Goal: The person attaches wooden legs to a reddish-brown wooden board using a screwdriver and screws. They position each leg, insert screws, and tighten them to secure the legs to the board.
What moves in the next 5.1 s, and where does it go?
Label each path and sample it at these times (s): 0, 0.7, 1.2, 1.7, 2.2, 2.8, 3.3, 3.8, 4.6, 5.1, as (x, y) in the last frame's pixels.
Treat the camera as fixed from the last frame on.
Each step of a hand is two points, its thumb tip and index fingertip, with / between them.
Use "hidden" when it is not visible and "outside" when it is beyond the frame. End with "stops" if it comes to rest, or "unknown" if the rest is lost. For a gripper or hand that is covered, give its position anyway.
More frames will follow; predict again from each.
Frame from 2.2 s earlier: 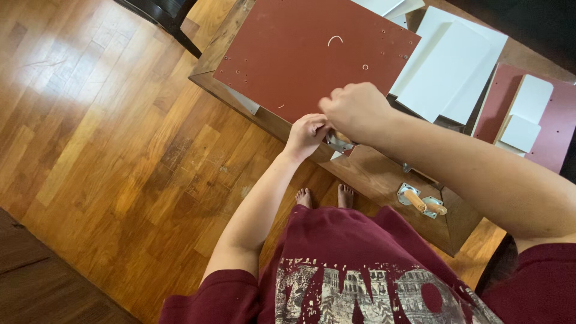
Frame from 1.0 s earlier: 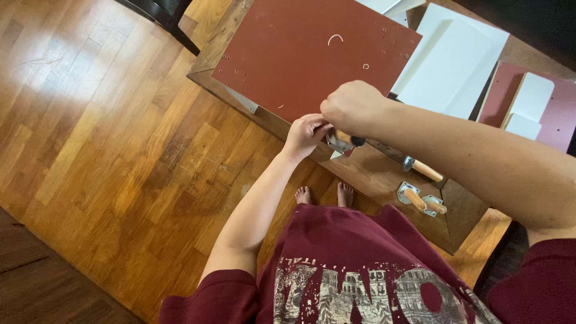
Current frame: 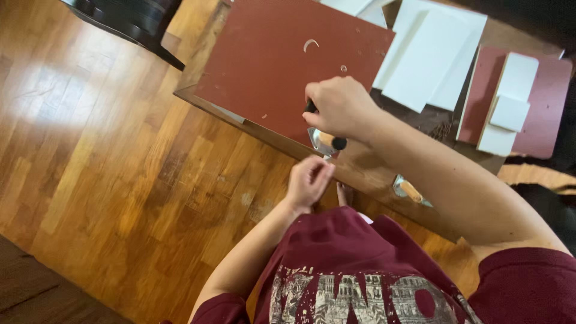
black-handled screwdriver: (311, 106) (407, 170) (409, 165) (391, 169) (346, 171) (344, 163) (336, 158) (328, 146) hidden hidden
left hand: (331, 167)/(328, 169) (357, 163)/(355, 158) (362, 162)/(361, 162) (321, 180)/(320, 171) (315, 149)/(313, 148) (322, 146)/(317, 138) (320, 146)/(317, 135) (323, 150)/(320, 139) (318, 147)/(318, 143) (313, 149)/(313, 146)
right hand: (311, 116)/(321, 106) (419, 167)/(420, 163) (419, 164)/(418, 158) (399, 175)/(393, 161) (348, 179)/(349, 163) (343, 171)/(345, 156) (336, 168)/(338, 154) (322, 152)/(337, 149) (311, 140)/(328, 131) (308, 148)/(323, 134)

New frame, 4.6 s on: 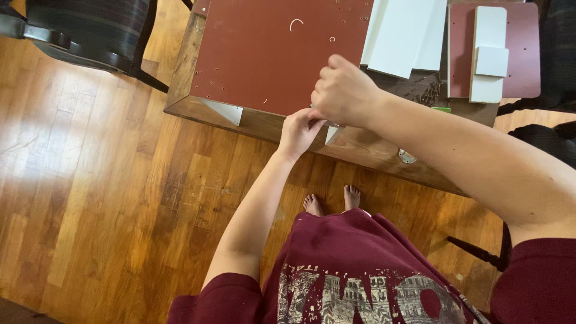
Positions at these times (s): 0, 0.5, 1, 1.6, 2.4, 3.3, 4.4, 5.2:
right hand: (318, 114)/(333, 102) (316, 122)/(329, 106) (322, 105)/(330, 102) (313, 124)/(319, 112) (317, 121)/(324, 115) (319, 116)/(325, 116) (313, 120)/(323, 114) (322, 117)/(328, 119)

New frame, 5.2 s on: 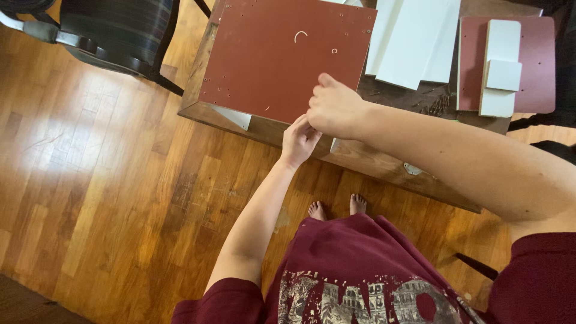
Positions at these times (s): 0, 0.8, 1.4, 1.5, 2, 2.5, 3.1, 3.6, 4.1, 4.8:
black-handled screwdriver: hidden hidden (501, 111) (501, 137) hidden hidden (531, 95) (390, 102) (350, 82) (343, 107)
wooden leg with metal mounting plate: hidden hidden (460, 133) (460, 133) (437, 151) (432, 153) (499, 88) (327, 106) (329, 88) (327, 104)
left hand: (321, 128)/(320, 118) (326, 129)/(320, 120) (406, 168)/(407, 164) (424, 164)/(426, 158) (419, 160)/(413, 153) (434, 162)/(422, 149) (505, 87)/(508, 66) (302, 108)/(306, 97) (273, 119)/(268, 99) (303, 118)/(307, 97)
right hand: (326, 120)/(331, 121) (319, 122)/(325, 122) (526, 101)/(518, 110) (521, 120)/(515, 124) (452, 158)/(453, 149) (439, 154)/(439, 147) (510, 109)/(503, 78) (377, 132)/(358, 103) (334, 100)/(328, 78) (330, 116)/(325, 95)

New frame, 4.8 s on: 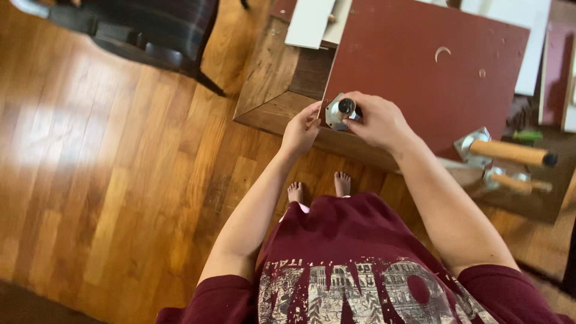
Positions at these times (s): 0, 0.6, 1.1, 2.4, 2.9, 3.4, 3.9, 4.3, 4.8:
black-handled screwdriver: (357, 113) (355, 114) (356, 111) (415, 178) (479, 188) (452, 150) (436, 151) (449, 151) (454, 187)
wooden leg with metal mounting plate: (342, 110) (343, 106) (342, 107) (320, 102) stops
left hand: (319, 121)/(324, 101) (322, 127)/(323, 105) (323, 122)/(330, 104) (384, 177)/(393, 170) (458, 182)/(461, 179) (423, 145)/(420, 142) (430, 144)/(429, 143) (432, 150)/(429, 150) (413, 184)/(418, 182)
right hand: (345, 121)/(340, 102) (340, 116)/(348, 97) (341, 118)/(344, 99) (406, 168)/(409, 169) (475, 182)/(476, 182) (448, 149)/(449, 147) (434, 149)/(436, 149) (446, 150)/(448, 148) (440, 188)/(438, 186)

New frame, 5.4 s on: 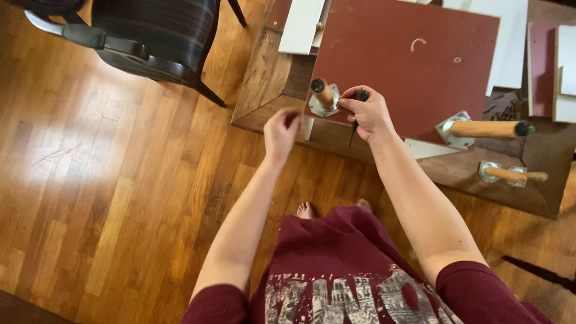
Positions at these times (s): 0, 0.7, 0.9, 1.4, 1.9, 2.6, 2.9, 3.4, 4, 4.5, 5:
black-handled screwdriver: (359, 103) (362, 118) (358, 121) (343, 122) (348, 123) (355, 131) (355, 132) (330, 120) stops
wooden leg with metal mounting plate: (322, 95) (322, 95) (322, 95) (317, 102) (312, 97) stops
left hand: (297, 117)/(297, 111) (310, 112)/(311, 112) (307, 114)/(308, 115) (311, 112)/(309, 118) (316, 112)/(315, 111) (317, 112)/(316, 114) (316, 118)/(320, 108) (320, 120)/(323, 108) stops
right hand: (342, 101)/(347, 97) (342, 117)/(347, 113) (339, 122)/(344, 117) (326, 125)/(333, 122) (330, 119)/(337, 119) (347, 118)/(350, 115) (356, 126)/(366, 113) (328, 124)/(338, 110) (326, 120)/(336, 105) (324, 120)/(333, 105) (324, 116)/(338, 112)

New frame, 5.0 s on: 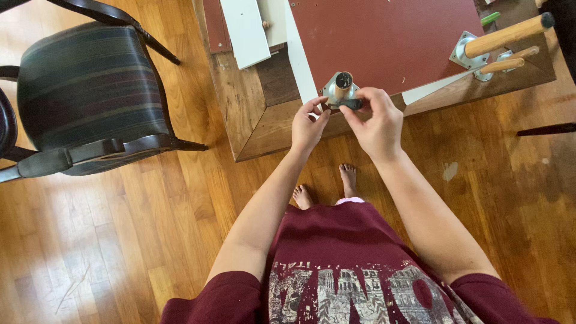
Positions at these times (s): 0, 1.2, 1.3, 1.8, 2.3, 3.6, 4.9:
left hand: (330, 113)/(328, 99) (322, 102)/(320, 93) (323, 102)/(321, 95) (326, 106)/(327, 100) (322, 103)/(322, 103) (325, 107)/(322, 107) (325, 107)/(328, 108)
right hand: (344, 107)/(358, 95) (327, 98)/(321, 80) (325, 93)/(321, 85) (326, 95)/(329, 92) (328, 92)/(326, 87) (327, 97)/(328, 93) (328, 98)/(325, 88)

